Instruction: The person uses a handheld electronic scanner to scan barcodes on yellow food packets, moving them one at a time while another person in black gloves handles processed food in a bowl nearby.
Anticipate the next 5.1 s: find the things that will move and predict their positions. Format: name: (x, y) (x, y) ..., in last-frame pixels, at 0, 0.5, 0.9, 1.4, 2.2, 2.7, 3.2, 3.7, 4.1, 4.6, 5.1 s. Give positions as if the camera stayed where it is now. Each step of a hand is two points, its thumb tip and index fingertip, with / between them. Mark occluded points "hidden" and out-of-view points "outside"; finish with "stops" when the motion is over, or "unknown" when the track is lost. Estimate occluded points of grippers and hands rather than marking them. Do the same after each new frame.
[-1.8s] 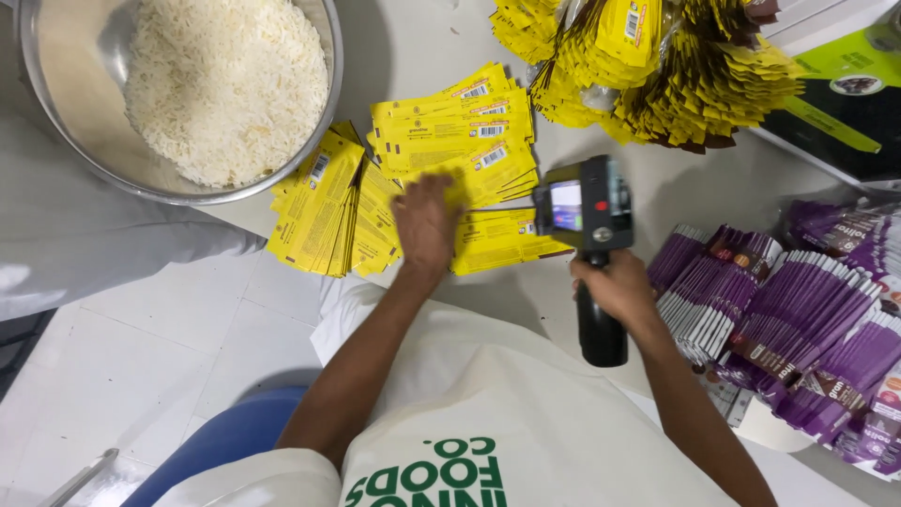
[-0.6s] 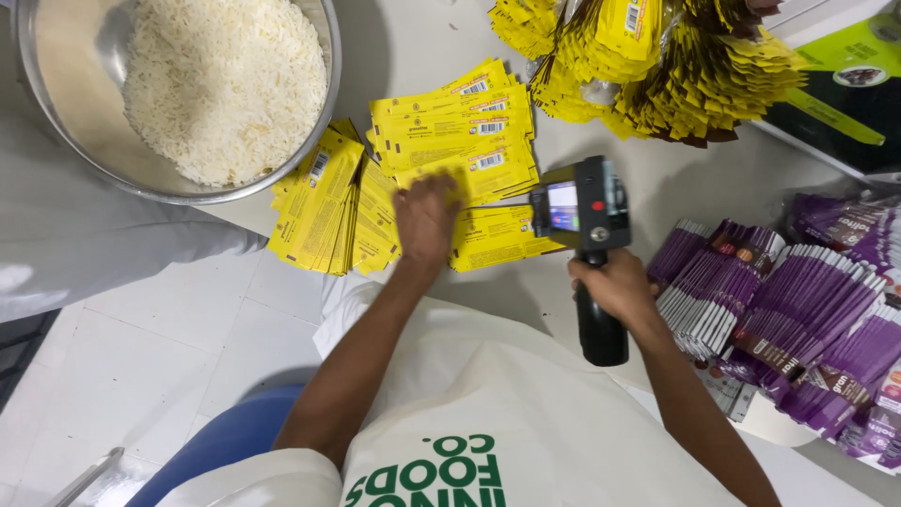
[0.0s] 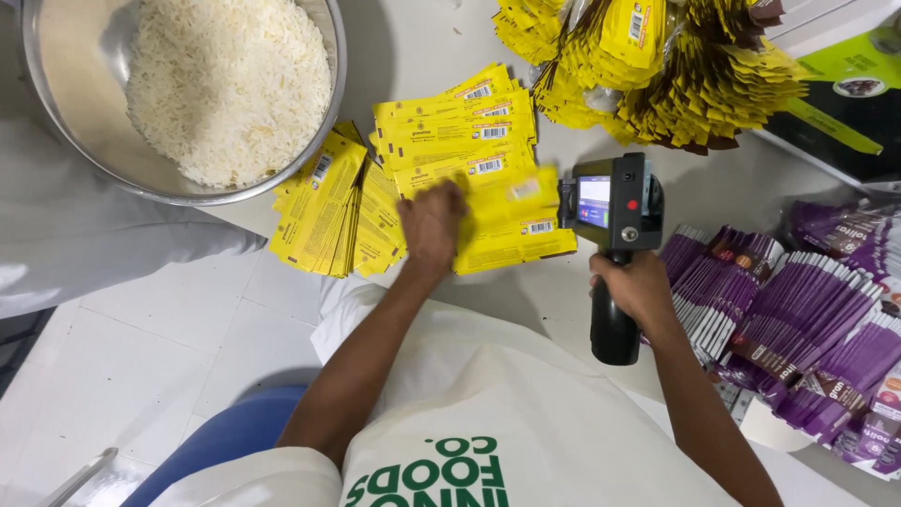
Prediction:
black handheld scanner: (615, 237) (586, 232) (562, 238) (610, 235) (582, 238) (617, 232) (621, 235) (628, 240) (612, 244) (594, 238) (623, 241)
yellow food packet: (500, 201) (466, 165) hidden hidden hidden hidden hidden hidden hidden hidden hidden
yellow food packet: hidden hidden (505, 235) (475, 180) hidden hidden hidden hidden hidden hidden hidden
yellow food packet: hidden hidden hidden hidden (510, 236) (510, 236) (513, 235) (514, 234) (475, 166) hidden hidden
pile of yellow food packets: (453, 132) (453, 132) (453, 132) (453, 132) (453, 132) (453, 132) (453, 132) (453, 132) (453, 132) (453, 132) (452, 112)
left hand: (462, 213)/(459, 204) (483, 230)/(482, 226) (483, 234)/(477, 217) (441, 197)/(433, 171) (482, 225)/(475, 208) (482, 228)/(480, 227) (499, 236)/(497, 224) (498, 233)/(502, 223) (472, 185)/(468, 167) (489, 232)/(485, 227) (472, 151)/(458, 100)
right hand: (581, 260)/(596, 271) (564, 264)/(578, 266) (544, 271)/(556, 276) (578, 262)/(589, 268) (556, 266)/(570, 275) (584, 262)/(597, 266) (585, 269)/(596, 274) (586, 274)/(602, 278) (585, 272)/(591, 281) (571, 267)/(585, 270) (574, 276)/(596, 269)

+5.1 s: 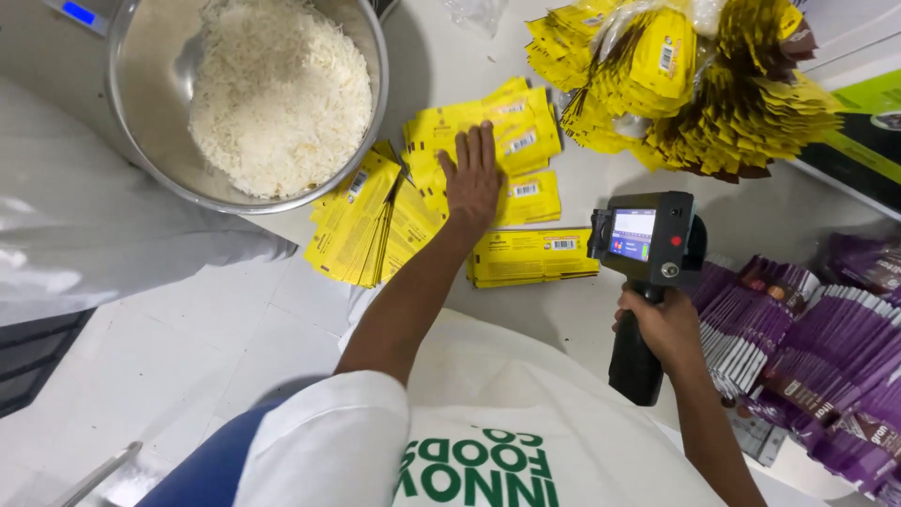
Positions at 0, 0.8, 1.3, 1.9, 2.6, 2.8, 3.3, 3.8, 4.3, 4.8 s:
black handheld scanner: (648, 268) (567, 249) (653, 255) (603, 248) (640, 258) (625, 262) (589, 249) (638, 255) (639, 261) (580, 249)
pile of yellow food packets: (481, 138) (466, 120) stops
yellow food packet: (534, 253) (534, 253) (521, 216) (487, 182) hidden hidden hidden hidden hidden hidden
yellow food packet: hidden hidden hidden (531, 256) (535, 254) (501, 190) (489, 176) hidden hidden hidden
yellow food packet: hidden hidden hidden hidden hidden hidden (531, 256) (531, 256) (504, 199) (484, 178)
left hand: (499, 176)/(487, 127) (504, 255)/(501, 233) (477, 222)/(475, 211) (501, 252)/(501, 237) (496, 248)/(495, 243) (476, 215)/(477, 198) (501, 248)/(500, 239) (501, 244)/(503, 240) (472, 211)/(474, 191) (500, 250)/(499, 237)
right hand: (597, 301)/(620, 295) (552, 279)/(560, 282) (605, 284)/(619, 286) (581, 278)/(593, 281) (601, 287)/(609, 298) (585, 289)/(600, 299) (567, 279)/(578, 284) (599, 288)/(614, 290) (597, 294)/(608, 302) (560, 280)/(572, 282)

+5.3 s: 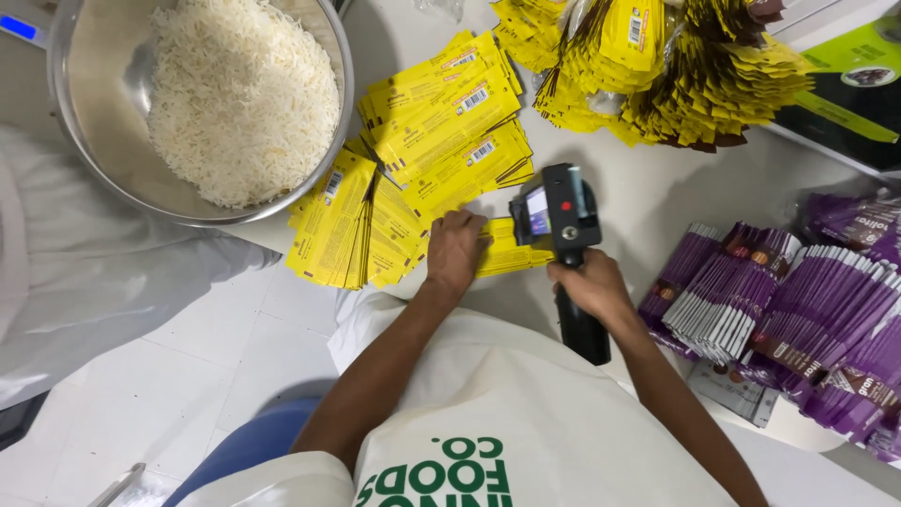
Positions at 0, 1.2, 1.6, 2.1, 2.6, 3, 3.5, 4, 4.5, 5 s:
black handheld scanner: (565, 238) (609, 226) (626, 229) (550, 232) (610, 233) (549, 235) (599, 234) (600, 229) (596, 233) (620, 236)
yellow food packet: (512, 244) (512, 244) (520, 240) (465, 165) hidden hidden hidden hidden hidden hidden
yellow food packet: hidden hidden hidden (510, 245) (480, 182) (460, 170) hidden hidden hidden hidden
yellow food packet: hidden hidden hidden hidden (513, 245) (513, 245) (465, 171) stops
left hand: (488, 240)/(485, 223) (482, 241)/(477, 233) (479, 235)/(476, 232) (489, 239)/(486, 223) (447, 196)/(441, 181) (484, 240)/(480, 226) (457, 212)/(453, 197) (483, 232)/(481, 225) (497, 246)/(491, 221) (505, 229)/(513, 217)
right hand: (544, 271)/(556, 274) (579, 257)/(591, 261) (586, 263)/(598, 267) (535, 266)/(546, 269) (579, 263)/(591, 272) (537, 266)/(546, 267) (568, 263)/(582, 271) (575, 257)/(589, 261) (563, 263)/(578, 269) (583, 268)/(593, 275)

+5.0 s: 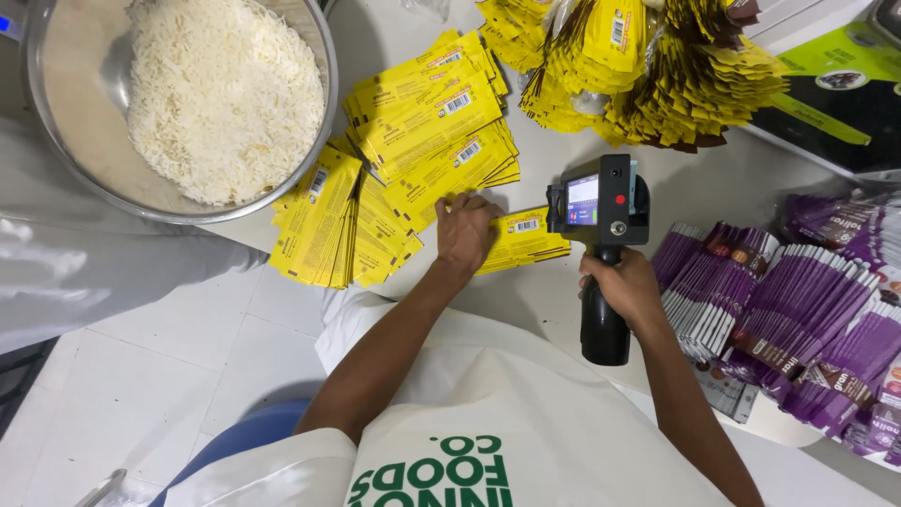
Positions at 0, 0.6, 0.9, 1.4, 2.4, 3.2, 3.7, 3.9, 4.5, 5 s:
black handheld scanner: (605, 234) (544, 235) (570, 227) (536, 235) (578, 229) (573, 239) (572, 229) (606, 227) (533, 239) (607, 230)
yellow food packet: (505, 235) (438, 175) (438, 175) hidden hidden hidden hidden hidden hidden hidden
yellow food packet: hidden hidden hidden hidden hidden (501, 243) (501, 243) (507, 242) (449, 168) (449, 168)
left hand: (493, 228)/(501, 216) (469, 239)/(467, 224) (468, 233)/(464, 226) (475, 239)/(472, 221) (475, 247)/(468, 234) (467, 228)/(462, 221) (473, 243)/(466, 236) stops
right hand: (569, 266)/(580, 273) (530, 267)/(538, 269) (549, 257)/(560, 259) (521, 265)/(535, 266) (557, 264)/(567, 266) (553, 272)/(562, 280) (553, 261)/(563, 265) (574, 262)/(586, 266) (520, 272)/(530, 274) (576, 261)/(588, 266)

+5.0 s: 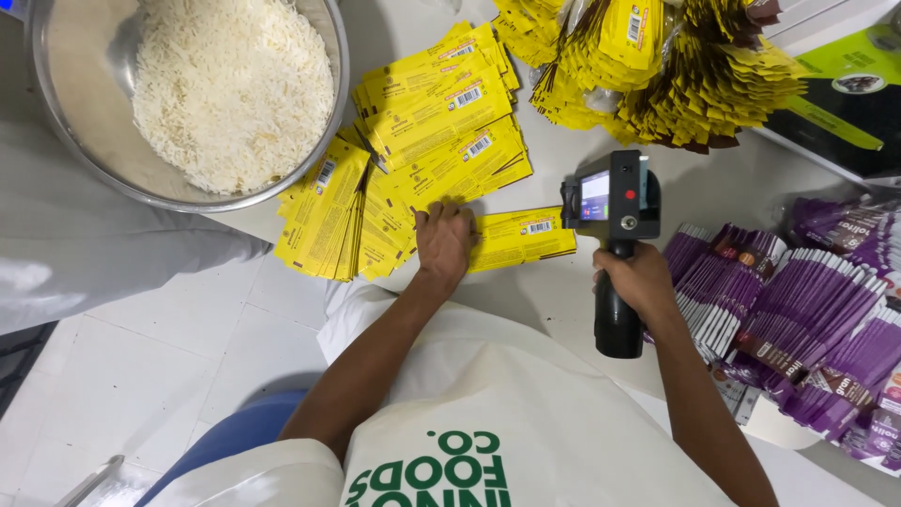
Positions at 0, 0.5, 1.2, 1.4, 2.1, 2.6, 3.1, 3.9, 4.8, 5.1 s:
black handheld scanner: (617, 228) (558, 236) (609, 234) (562, 236) (600, 231) (581, 227) (551, 235) (594, 232) (593, 238) (571, 234)
yellow food packet: (514, 237) (466, 171) hidden hidden hidden hidden hidden hidden hidden hidden
yellow food packet: hidden (502, 241) (485, 187) (461, 165) hidden hidden hidden hidden hidden hidden
yellow food packet: hidden hidden (508, 239) (508, 239) (476, 176) (462, 166) hidden hidden hidden hidden
yellow food packet: hidden hidden hidden hidden hidden hidden (501, 241) (470, 185) (383, 205) (385, 212)
left hand: (474, 235)/(468, 230) (475, 237)/(470, 223) (444, 210)/(438, 200) (479, 235)/(474, 222) (441, 201)/(434, 182) (476, 235)/(470, 227) (472, 235)/(468, 225) (440, 199)/(435, 181) (412, 230)/(384, 196) (481, 232)/(475, 212)
right hand: (584, 258)/(595, 264) (538, 267)/(551, 273) (574, 262)/(589, 269) (544, 267)/(556, 273) (569, 258)/(586, 267) (561, 257)/(573, 263) (532, 266)/(547, 271) (566, 261)/(575, 272) (560, 264)/(574, 272) (549, 266)/(559, 271)

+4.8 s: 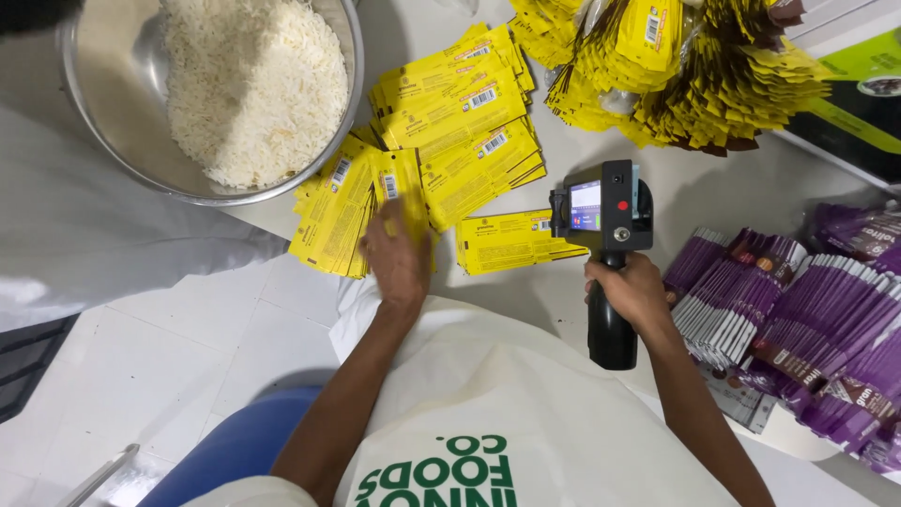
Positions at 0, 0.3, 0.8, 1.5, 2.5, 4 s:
black handheld scanner: (608, 239) (586, 235) (620, 234) (611, 233) (621, 232) (644, 236)
yellow food packet: (521, 239) (521, 239) (510, 199) (482, 171) hidden hidden
left hand: (426, 229)/(400, 195) (495, 232)/(489, 212) (469, 207)/(466, 206) (493, 237)/(487, 229) (492, 240)/(486, 231) (490, 230)/(487, 229)
right hand: (575, 265)/(588, 273) (563, 267)/(572, 273) (583, 259)/(604, 266) (585, 262)/(595, 270) (594, 263)/(607, 267) (604, 266)/(619, 271)

